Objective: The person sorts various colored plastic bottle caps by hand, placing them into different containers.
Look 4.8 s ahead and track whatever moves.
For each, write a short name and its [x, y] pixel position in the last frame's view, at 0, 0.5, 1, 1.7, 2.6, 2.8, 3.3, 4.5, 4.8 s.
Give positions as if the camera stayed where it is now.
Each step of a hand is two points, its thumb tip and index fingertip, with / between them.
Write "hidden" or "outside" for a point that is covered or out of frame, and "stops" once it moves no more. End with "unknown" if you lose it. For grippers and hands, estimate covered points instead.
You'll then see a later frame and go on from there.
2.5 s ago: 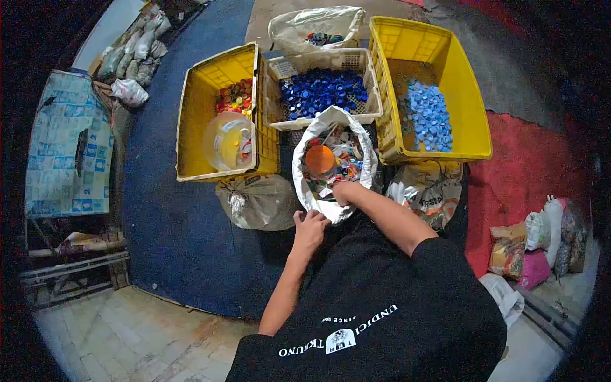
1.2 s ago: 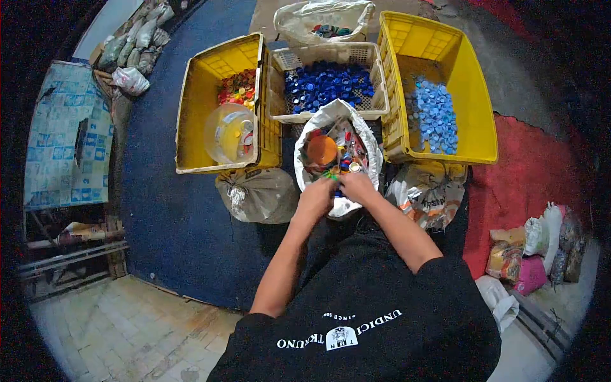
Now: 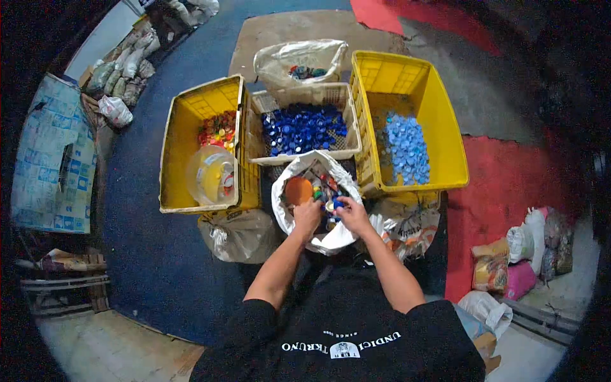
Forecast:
dark blue bottle caps: [338, 202] [334, 207] [320, 210] [294, 215] [304, 219] [321, 214] [319, 209] hidden hidden
left hand: [320, 208]/[318, 207] [327, 219]/[319, 212] [318, 213]/[320, 208] [289, 217]/[292, 212] [301, 219]/[302, 216] [315, 216]/[316, 214] [311, 208]/[317, 209] [235, 140]/[248, 141] [279, 205]/[265, 186]
right hand: [338, 210]/[337, 200] [334, 211]/[335, 202] [325, 215]/[324, 204] [339, 182]/[338, 175] [326, 209]/[333, 203] [325, 218]/[327, 205] [319, 217]/[318, 202] [294, 149]/[312, 137] [314, 198]/[318, 193]

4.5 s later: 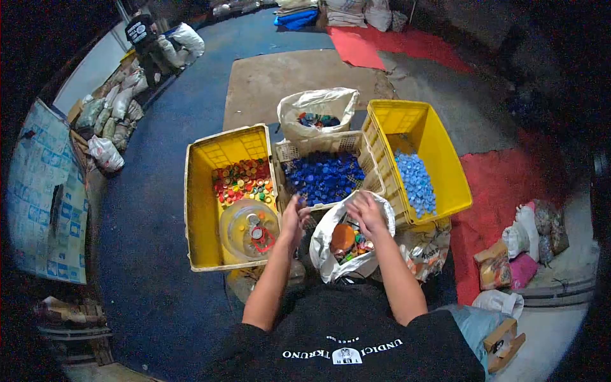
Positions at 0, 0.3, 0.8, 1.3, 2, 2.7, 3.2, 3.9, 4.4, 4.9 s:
large orange lid: [342, 238] [342, 238] [339, 235] [368, 221] stops
teal bottle caps: hidden hidden hidden hidden hidden hidden hidden [334, 242] [318, 263] [318, 282]
left hand: [295, 195]/[302, 196] [340, 252]/[318, 236] [322, 258]/[315, 246] [320, 259]/[314, 247] [338, 254]/[340, 250] [325, 245]/[326, 239] [320, 255]/[317, 249] [334, 242]/[335, 238] [316, 262]/[316, 255] [315, 280]/[315, 274]
right hand: [354, 201]/[363, 188] [365, 241]/[366, 236] [342, 253]/[345, 235] [356, 234]/[355, 230] [356, 246]/[356, 247] [355, 244]/[352, 241] [336, 246]/[335, 246] [362, 237]/[362, 234] [344, 249]/[343, 249] [343, 253]/[339, 250]

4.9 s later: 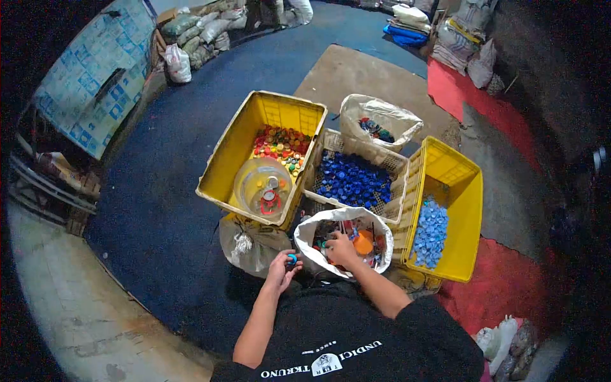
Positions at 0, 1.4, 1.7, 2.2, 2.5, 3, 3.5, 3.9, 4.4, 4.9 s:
teal bottle caps: [291, 260] [288, 266] [312, 250] [338, 243] [343, 237] [348, 238] [347, 248] [330, 246] [280, 130] hidden
single teal bottle cap: hidden [328, 238] [339, 236] [362, 238] [363, 239] [371, 245] [353, 244] hidden hidden hidden
left hand: [289, 257]/[293, 252] [284, 256]/[289, 256] [309, 236]/[319, 240] [338, 227]/[349, 232] [358, 236]/[360, 236] [363, 242]/[362, 243] [349, 229]/[357, 238] [324, 229]/[334, 239] [251, 142]/[266, 153] [313, 227]/[302, 217]
right hand: [328, 250]/[327, 246] [324, 241]/[330, 235] [337, 241]/[339, 233] [363, 244]/[364, 239] [362, 244]/[367, 231] [369, 246]/[375, 239] [352, 251]/[357, 239] [334, 246]/[334, 241] [304, 149]/[313, 143] [322, 265]/[321, 256]

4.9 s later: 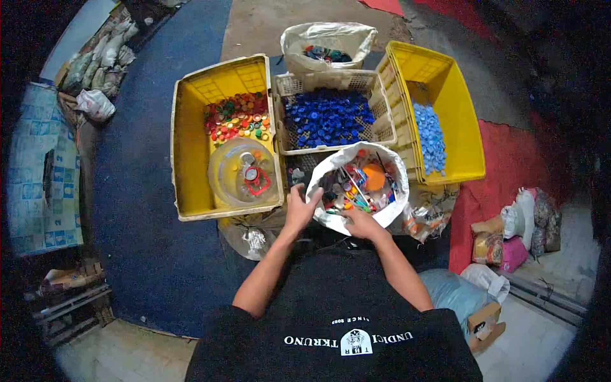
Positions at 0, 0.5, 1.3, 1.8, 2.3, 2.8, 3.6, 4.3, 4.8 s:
red bottle cap: hidden hidden hidden hidden hidden hidden hidden [405, 170] [384, 191]
left hand: [321, 192]/[301, 185] [313, 210]/[306, 197] [315, 207]/[308, 196] [313, 210]/[308, 198] [315, 212]/[309, 199] [315, 213]/[309, 204] [325, 204]/[316, 201] [397, 176]/[395, 170] [377, 189]/[377, 183]
right hand: [348, 224]/[341, 215] [338, 201]/[334, 192] [331, 202]/[332, 201] [324, 199]/[327, 199] [321, 205]/[323, 204] [322, 207]/[323, 202] [333, 203]/[332, 199] [404, 169]/[396, 166] [382, 202]/[391, 197]

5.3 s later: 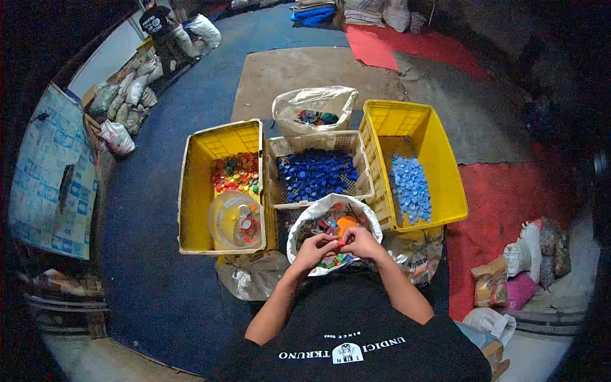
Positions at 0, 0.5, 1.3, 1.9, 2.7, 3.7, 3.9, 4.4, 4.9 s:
white sack of mixed caps: [334, 232] [334, 232] [334, 232] [334, 232] [334, 232] [332, 250] stops
red bottle cap: [341, 243] [322, 248] [272, 257] [282, 252] hidden hidden hidden hidden hidden
left hand: [334, 241]/[337, 237] [324, 251]/[326, 242] [273, 260]/[273, 253] [281, 255]/[281, 252] [256, 247]/[257, 243] [290, 275]/[286, 259] [289, 273]/[286, 258] [290, 276]/[287, 257] [310, 263]/[310, 265]
right hand: [338, 248]/[345, 243] [322, 252]/[326, 240] [314, 248]/[316, 244] [284, 257]/[285, 250] [302, 251]/[303, 243] [310, 268]/[311, 266] [317, 263]/[318, 262] [315, 271]/[318, 265] [320, 276]/[321, 275]

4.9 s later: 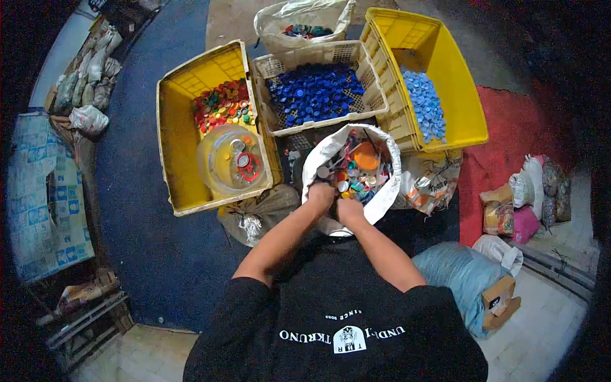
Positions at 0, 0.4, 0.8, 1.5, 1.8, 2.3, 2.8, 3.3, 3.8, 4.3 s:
white sack of mixed caps: [351, 177] [353, 180] [357, 166] [357, 166] [357, 166] [357, 166] [350, 165] stops
yellow bottle caps: hidden hidden [341, 196] [357, 179] [365, 170] [382, 152] [377, 168] [364, 181] [375, 163] [375, 172]
white bottle cap: hidden hidden hidden [324, 166] [341, 167] [341, 154] hidden hidden hidden hidden
left hand: [328, 196]/[328, 198] [326, 204]/[328, 198] [328, 203]/[332, 196] [325, 190]/[325, 186] [354, 175]/[342, 163] [333, 153]/[349, 145] [345, 212]/[326, 195] [328, 188]/[320, 188] [332, 186]/[320, 187] [349, 187]/[341, 178]
right hand: [340, 209]/[341, 208] [342, 210]/[345, 209] [339, 201]/[343, 195] [347, 179]/[352, 172] [356, 165]/[356, 158] [380, 142]/[369, 147] [370, 168]/[365, 167] [363, 167]/[353, 173] [367, 161]/[363, 160] [369, 171]/[365, 170]

